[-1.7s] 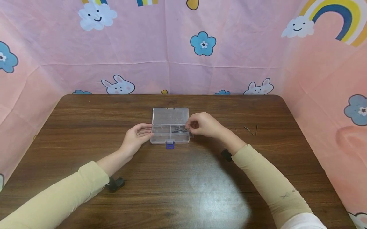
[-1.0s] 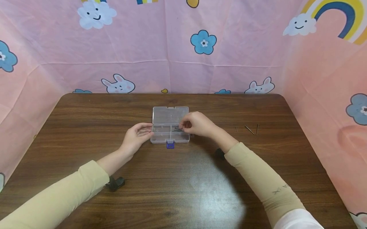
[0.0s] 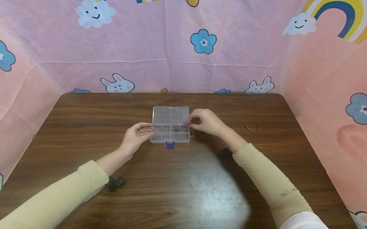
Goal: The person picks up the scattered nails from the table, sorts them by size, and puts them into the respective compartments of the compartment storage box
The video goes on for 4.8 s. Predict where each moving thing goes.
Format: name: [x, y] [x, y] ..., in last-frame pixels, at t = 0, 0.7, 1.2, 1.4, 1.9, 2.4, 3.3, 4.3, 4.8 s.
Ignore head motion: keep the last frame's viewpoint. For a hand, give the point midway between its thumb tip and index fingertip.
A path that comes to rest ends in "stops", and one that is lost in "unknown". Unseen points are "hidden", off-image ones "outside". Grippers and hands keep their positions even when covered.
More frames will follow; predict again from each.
long dark nail: [249, 129] [249, 129] [249, 129] [249, 129] [249, 129] [248, 128] [242, 117] [202, 115] [186, 117]
right hand: [183, 125] [213, 116] [232, 118] [238, 120] [245, 127] [246, 131] [239, 118] [199, 116] [186, 119]

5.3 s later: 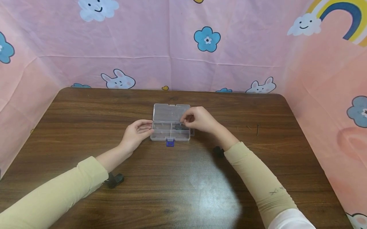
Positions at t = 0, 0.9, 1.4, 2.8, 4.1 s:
right hand: [178, 123] [175, 126] [185, 120] [239, 115] [253, 126]

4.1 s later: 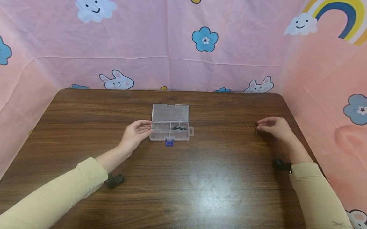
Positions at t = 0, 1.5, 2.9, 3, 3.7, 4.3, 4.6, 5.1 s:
long dark nail: [256, 128] [257, 125] [194, 116] [188, 117] [177, 124] [176, 127] hidden hidden
right hand: [251, 125] [251, 124] [189, 117] [186, 118] [173, 125] [172, 126] [175, 124] [189, 121]

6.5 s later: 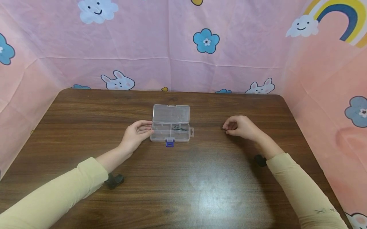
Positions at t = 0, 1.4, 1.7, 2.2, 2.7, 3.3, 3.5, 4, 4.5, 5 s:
small thin nail: [224, 131] [222, 130] [215, 127] [197, 126] [183, 130] [178, 134] stops
right hand: [219, 130] [218, 130] [210, 128] [193, 126] [179, 130] [174, 134] [173, 134] [178, 132] [195, 125] [213, 121]

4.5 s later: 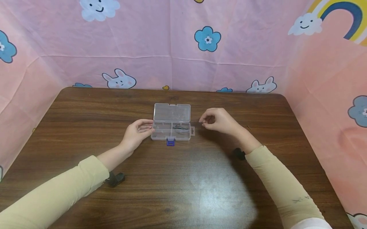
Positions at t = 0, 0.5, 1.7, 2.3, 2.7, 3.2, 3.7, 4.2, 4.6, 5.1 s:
small thin nail: hidden hidden [237, 128] [237, 128] [237, 128] [237, 126] [224, 119] [206, 118] [192, 122] [182, 128]
right hand: [196, 123] [214, 119] [232, 127] [231, 128] [233, 128] [233, 127] [220, 120] [201, 119] [188, 123] [177, 129]

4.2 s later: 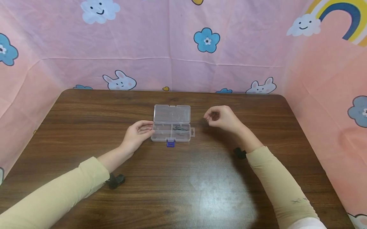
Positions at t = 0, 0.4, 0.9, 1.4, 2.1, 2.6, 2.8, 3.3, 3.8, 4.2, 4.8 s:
small thin nail: [206, 119] [192, 123] [182, 129] [179, 133] hidden hidden hidden hidden hidden hidden hidden
right hand: [201, 120] [188, 124] [177, 130] [175, 133] [181, 129] [201, 122] [211, 118] [232, 116] [240, 120] [243, 124] [244, 127]

